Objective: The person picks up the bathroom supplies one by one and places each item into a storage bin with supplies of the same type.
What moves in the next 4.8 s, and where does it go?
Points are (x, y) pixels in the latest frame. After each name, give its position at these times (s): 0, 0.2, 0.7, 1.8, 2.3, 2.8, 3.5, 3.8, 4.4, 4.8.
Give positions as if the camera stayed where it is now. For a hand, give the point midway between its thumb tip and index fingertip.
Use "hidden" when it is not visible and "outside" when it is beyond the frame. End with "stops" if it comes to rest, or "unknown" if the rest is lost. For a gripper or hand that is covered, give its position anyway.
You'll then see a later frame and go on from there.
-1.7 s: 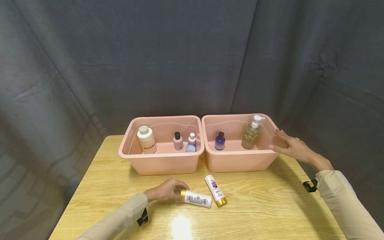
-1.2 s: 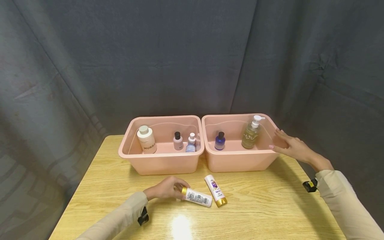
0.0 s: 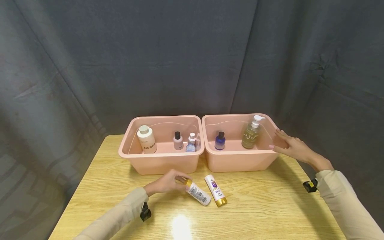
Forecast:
white tube with gold cap and black text: (197, 193) (199, 191) (203, 187) (209, 177) (214, 171) (219, 165) (227, 155) (230, 151) (232, 141) (234, 138)
left hand: (192, 187) (194, 184) (198, 179) (204, 167) (208, 162) (211, 154) (219, 144) (221, 141) (223, 133) (226, 129)

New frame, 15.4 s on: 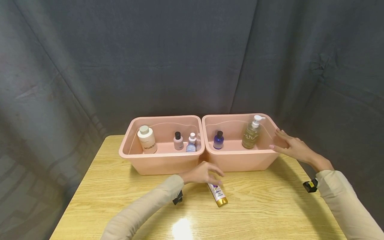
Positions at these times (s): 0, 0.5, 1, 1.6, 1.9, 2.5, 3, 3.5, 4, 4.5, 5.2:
white tube with gold cap and purple label: (216, 191) (216, 191) (217, 191) (218, 189) (218, 188) (218, 188) (220, 187) (223, 184) (225, 179) (226, 174) (230, 176)
left hand: (225, 183) (224, 187) (222, 189) (218, 190) (217, 190) (217, 191) (220, 190) (222, 186) (224, 182) (225, 177) (228, 177)

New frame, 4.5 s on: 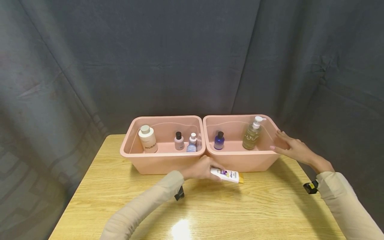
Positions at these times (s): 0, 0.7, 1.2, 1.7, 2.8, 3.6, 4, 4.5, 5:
white tube with gold cap and purple label: (227, 175) (231, 176) (235, 174) (239, 164) (236, 141) (235, 135) (233, 132) (230, 130) (230, 129)
left hand: (226, 178) (229, 178) (232, 176) (237, 166) (235, 143) (234, 137) (232, 133) (229, 132) (229, 130)

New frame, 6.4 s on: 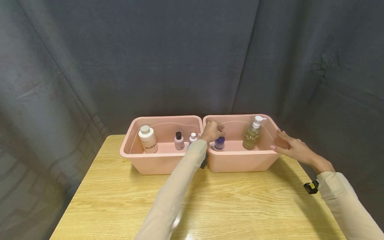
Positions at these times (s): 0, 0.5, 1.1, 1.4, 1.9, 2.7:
left hand: (227, 130) (227, 129) (226, 126) (223, 124) (216, 124) (206, 122)
right hand: (279, 140) (280, 140) (279, 141) (278, 140) (278, 138) (271, 130)

